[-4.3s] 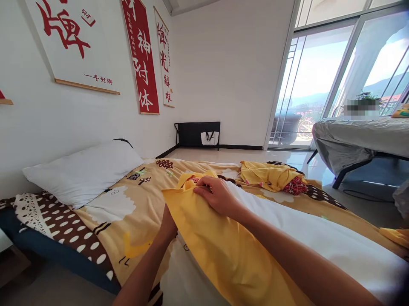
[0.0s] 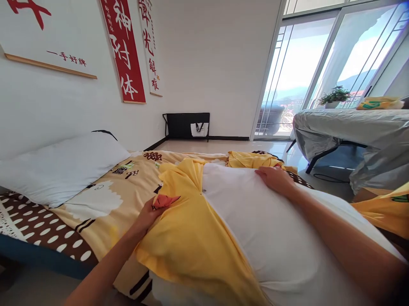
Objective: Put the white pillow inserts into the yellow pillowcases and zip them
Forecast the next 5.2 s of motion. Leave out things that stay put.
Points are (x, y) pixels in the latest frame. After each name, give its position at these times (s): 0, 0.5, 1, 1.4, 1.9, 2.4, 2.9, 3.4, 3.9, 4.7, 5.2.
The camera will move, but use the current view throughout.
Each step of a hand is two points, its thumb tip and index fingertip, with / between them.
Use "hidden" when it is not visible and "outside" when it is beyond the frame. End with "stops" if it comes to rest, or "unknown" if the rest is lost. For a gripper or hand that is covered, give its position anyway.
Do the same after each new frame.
yellow pillowcase with carrot print: (189, 234) (174, 177) (160, 182) (173, 191) (168, 186) (168, 194) (172, 183) (178, 170) (189, 171) (186, 177) (199, 174)
white pillow insert: (268, 225) (288, 204) (321, 216) (302, 202) (298, 203) (291, 203) (294, 198) (285, 194) stops
left hand: (171, 206)/(172, 199) (171, 196)/(167, 194) (153, 204)/(146, 196) (184, 167)/(185, 161) (170, 150)/(174, 150) (182, 166)/(182, 162) (203, 155)/(200, 159) (222, 168)/(218, 170) (247, 160)/(245, 159) (260, 188)/(257, 189) (149, 168)/(142, 159)
right hand: (256, 170)/(257, 175) (264, 181)/(271, 191) (220, 177)/(205, 165) (216, 191)/(205, 173) (215, 195)/(203, 179) (215, 194)/(203, 179) (209, 187)/(201, 175) (249, 174)/(245, 155) (235, 172)/(233, 174) (213, 150)/(208, 145) (222, 144)/(238, 149)

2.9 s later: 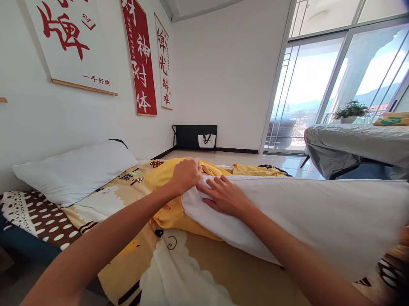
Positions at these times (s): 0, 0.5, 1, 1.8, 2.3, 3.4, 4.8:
yellow pillowcase with carrot print: (169, 191) (177, 180) (187, 181) (185, 187) (195, 184) (206, 181) (192, 194)
white pillow insert: (281, 214) (277, 211) (283, 211) (284, 214) (281, 214) (277, 216) (266, 209)
left hand: (200, 166)/(198, 170) (218, 180)/(215, 182) (244, 173)/(243, 173) (255, 203)/(254, 204) (149, 176)/(145, 167) (175, 170)/(175, 170) unknown
right hand: (204, 198)/(198, 186) (245, 188)/(241, 169) (233, 185)/(231, 187) (210, 162)/(207, 157) (217, 157)/(232, 162) (251, 157)/(256, 163) (180, 171)/(182, 168)

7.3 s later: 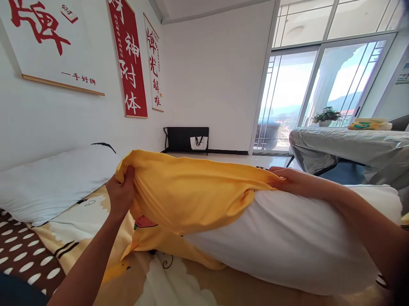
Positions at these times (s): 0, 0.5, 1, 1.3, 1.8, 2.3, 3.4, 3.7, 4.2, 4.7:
yellow pillowcase with carrot print: (185, 196) (180, 203) (151, 190) (157, 221) (157, 230) (152, 237) (160, 237) (155, 235) (158, 227) (161, 224)
white pillow insert: (281, 234) (278, 236) (274, 239) (235, 250) (245, 249) (257, 253) (254, 246) (254, 258) (253, 255) (266, 262)
left hand: (132, 168)/(128, 181) (128, 171)/(122, 183) (124, 137)/(121, 148) (151, 176)/(149, 176) (206, 243)/(213, 228) (204, 268)/(199, 266) (209, 220)/(205, 226) (209, 222)/(206, 227) (206, 202)/(212, 193) (223, 193)/(225, 192)
right hand: (268, 178)/(273, 182) (291, 200)/(293, 194) (268, 162)/(278, 164) (237, 196)/(241, 197) (232, 216)/(230, 207) (243, 278)/(229, 264) (230, 285)/(229, 289) (231, 216)/(225, 208) (232, 204)/(236, 203) (224, 220)/(219, 216)

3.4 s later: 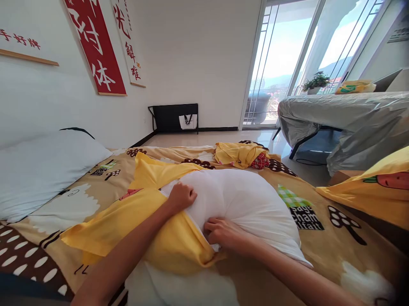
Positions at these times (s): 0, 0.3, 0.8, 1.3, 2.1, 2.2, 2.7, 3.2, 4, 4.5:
yellow pillowcase with carrot print: (146, 217) (141, 215) (142, 208) (144, 205) (138, 197) (141, 198) (141, 203) (140, 200) (180, 180) (200, 170)
white pillow insert: (236, 212) (236, 222) (235, 219) (245, 226) (242, 229) (242, 228) (236, 229) (238, 234) (227, 204) (216, 225)
left hand: (195, 195)/(192, 201) (195, 197)/(193, 201) (191, 178)/(197, 169) (207, 168)/(209, 167) (215, 195)/(219, 188) (214, 199)/(218, 191) (185, 196)/(193, 187) (214, 185)/(216, 183) unknown
right hand: (214, 246)/(213, 249) (215, 189)/(210, 182) (217, 178)/(222, 176) (206, 194)/(202, 191) (235, 196)/(231, 176) (232, 196)/(233, 186) (232, 196)/(239, 191) (236, 188)/(236, 188) (182, 192)/(178, 190) (212, 282)/(185, 285)

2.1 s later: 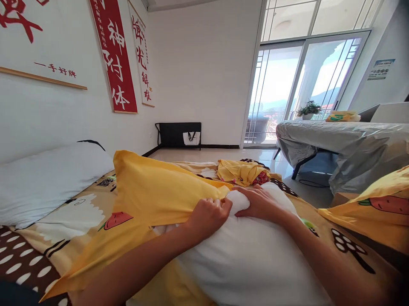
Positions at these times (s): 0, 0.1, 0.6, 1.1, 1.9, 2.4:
yellow pillowcase with carrot print: (150, 208) (154, 209) (153, 213) (152, 211) (188, 194) (205, 186)
white pillow insert: (246, 247) (246, 246) (240, 246) (242, 251) (231, 221) (221, 241)
left hand: (220, 210)/(223, 204) (220, 213)/(223, 206) (192, 209)/(199, 202) (219, 200)/(221, 199) unknown
right hand: (238, 213)/(234, 193) (236, 213)/(236, 203) (236, 212)/(242, 207) (239, 204)/(239, 205) (189, 206)/(184, 205) (218, 301)/(192, 300)

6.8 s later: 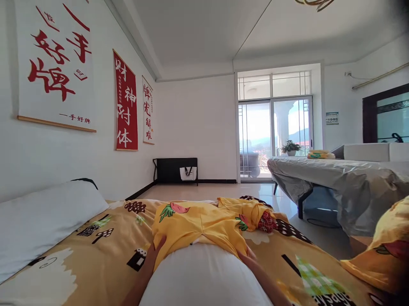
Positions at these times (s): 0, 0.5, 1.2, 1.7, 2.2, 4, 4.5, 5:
yellow pillowcase with carrot print: (199, 233) (205, 224) (203, 226) (203, 226) (203, 226) (203, 226) (203, 246) (200, 240)
white pillow insert: (199, 284) (207, 265) (208, 283) (214, 293) (215, 236) outside outside outside

